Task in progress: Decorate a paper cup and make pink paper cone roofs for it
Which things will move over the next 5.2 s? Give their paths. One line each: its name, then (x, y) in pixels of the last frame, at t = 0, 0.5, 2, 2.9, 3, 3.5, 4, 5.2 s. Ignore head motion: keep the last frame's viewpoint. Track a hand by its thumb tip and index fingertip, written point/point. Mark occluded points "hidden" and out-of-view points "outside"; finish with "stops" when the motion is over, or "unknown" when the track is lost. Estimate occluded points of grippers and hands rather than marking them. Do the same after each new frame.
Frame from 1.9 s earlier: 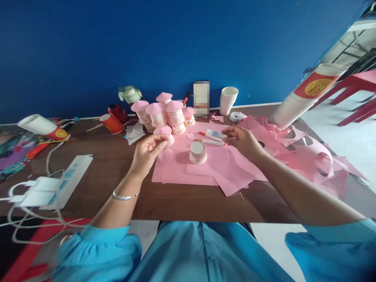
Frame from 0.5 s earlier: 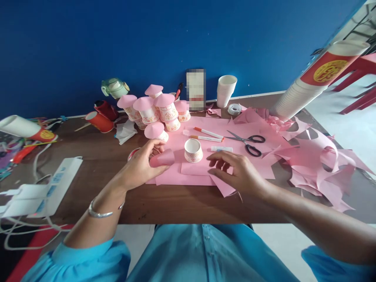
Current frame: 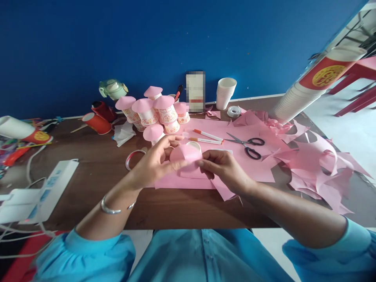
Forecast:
pink paper cone roof: (186, 154) (193, 149) (193, 149) (193, 148) (193, 148) (193, 149) (194, 154) (198, 158)
left hand: (188, 162)/(184, 140) (185, 145)/(184, 141) (186, 146)/(185, 141) (180, 143)/(180, 140) (180, 145)/(178, 140) (196, 164)/(196, 143) (196, 165)/(194, 146) (202, 171)/(195, 154)
right hand: (194, 161)/(202, 171) (202, 146)/(206, 159) (201, 147)/(204, 158) (203, 145)/(204, 158) (204, 145)/(206, 158) (213, 151)/(206, 150) (205, 158)/(203, 138) (209, 155)/(209, 132)

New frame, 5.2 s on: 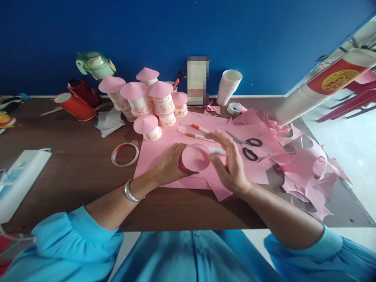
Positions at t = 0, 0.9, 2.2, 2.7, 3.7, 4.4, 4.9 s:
pink paper cone roof: (196, 157) (193, 152) (189, 160) (188, 163) (181, 166) (184, 164) (187, 162)
left hand: (198, 170)/(192, 152) (189, 183)/(185, 118) (198, 179)/(206, 139) (200, 177)/(204, 143) (179, 156)/(171, 166) (184, 160)/(174, 166) (183, 159)/(176, 158)
right hand: (209, 156)/(212, 130) (191, 168)/(193, 143) (209, 161)/(196, 144) (202, 168)/(187, 160) (186, 173)/(186, 144) stops

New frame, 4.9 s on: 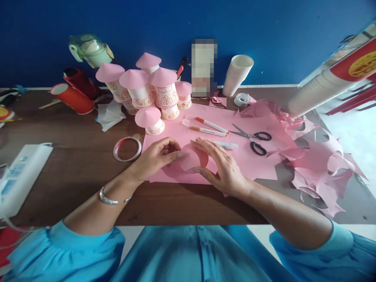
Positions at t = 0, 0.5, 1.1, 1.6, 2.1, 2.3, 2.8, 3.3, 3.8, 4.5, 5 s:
left hand: (188, 153)/(181, 152) (192, 165)/(200, 143) (194, 164)/(203, 148) (195, 168)/(206, 146) (192, 188)/(190, 130) (198, 180)/(202, 137) (199, 170)/(207, 141) (199, 170)/(210, 145) (199, 183)/(203, 132) (197, 175)/(199, 133) (213, 167)/(226, 150)
right hand: (194, 168)/(194, 139) (205, 158)/(204, 134) (206, 154)/(205, 135) (207, 152)/(205, 136) (212, 163)/(203, 134) (207, 167)/(202, 136) (189, 172)/(187, 149) (189, 169)/(187, 151) (191, 170)/(187, 148) (210, 165)/(199, 148) (215, 162)/(215, 144)

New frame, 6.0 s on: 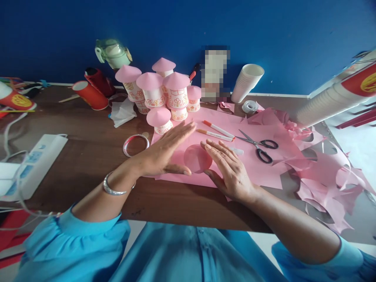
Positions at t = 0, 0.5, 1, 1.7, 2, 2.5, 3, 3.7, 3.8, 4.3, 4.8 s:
pink paper cone roof: (198, 158) (197, 162) (194, 157) (191, 152) (185, 146) (187, 143) (188, 137) (190, 134) (189, 134) (185, 133) (182, 134)
short decorated paper cup: hidden hidden hidden (195, 162) (191, 155) (189, 153) (186, 151) (193, 150) (192, 149) (181, 148) hidden
black-handled scissors: (258, 145) (258, 145) (258, 145) (258, 145) (258, 145) (261, 140) (261, 142) (279, 132) (286, 132) (263, 132) (219, 144)
left hand: (191, 178)/(198, 129) (194, 173)/(200, 150) (194, 167)/(202, 155) (195, 166)/(193, 143) (195, 162)/(186, 136) (194, 157)/(187, 136) (194, 153)/(188, 136) (193, 154)/(192, 136) (193, 153)/(191, 136) (193, 148)/(183, 126) (190, 148)/(179, 127)
right hand: (205, 169)/(204, 145) (187, 166)/(180, 152) (186, 162)/(179, 161) (212, 148)/(202, 138) (252, 144)/(246, 136) (268, 145)/(260, 137) (273, 145)/(265, 141) (279, 140)/(275, 131) (283, 137)/(279, 126) (260, 141)/(245, 140) (225, 160)/(214, 147)

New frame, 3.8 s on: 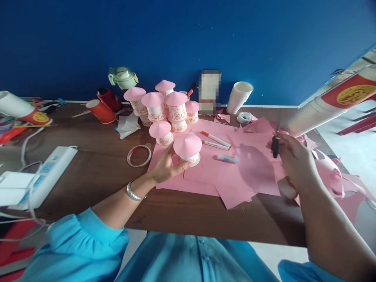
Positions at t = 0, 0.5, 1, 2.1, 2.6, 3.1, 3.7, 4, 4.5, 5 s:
pink paper cone roof: (187, 144) (184, 144) (181, 144) (190, 153) stops
short decorated paper cup: (191, 158) (180, 157) hidden hidden hidden hidden hidden hidden hidden hidden
black-handled scissors: (276, 141) (248, 143) (210, 153) (214, 164) stops
left hand: (192, 162)/(190, 146) (191, 157)/(182, 137) (189, 157)/(179, 138) (193, 162)/(185, 144) stops
right hand: (276, 145)/(272, 135) (252, 150)/(239, 149) (220, 168)/(211, 156) (214, 181)/(199, 169) (213, 180)/(200, 173) (213, 178)/(201, 177) (215, 176)/(202, 175) (215, 174)/(201, 173) (214, 174)/(199, 170) (214, 173)/(199, 170)

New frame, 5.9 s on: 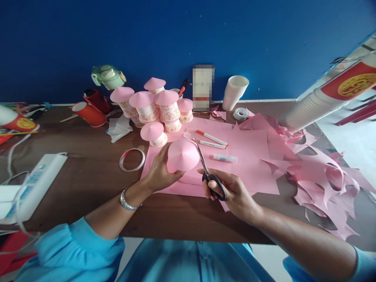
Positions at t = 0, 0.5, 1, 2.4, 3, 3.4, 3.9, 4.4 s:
left hand: (182, 167)/(179, 145) (180, 167)/(180, 147) (179, 167)/(180, 150) (177, 167)/(179, 143) (177, 168)/(178, 141) (175, 171)/(180, 147) (175, 174)/(184, 150) (176, 176)/(183, 150)

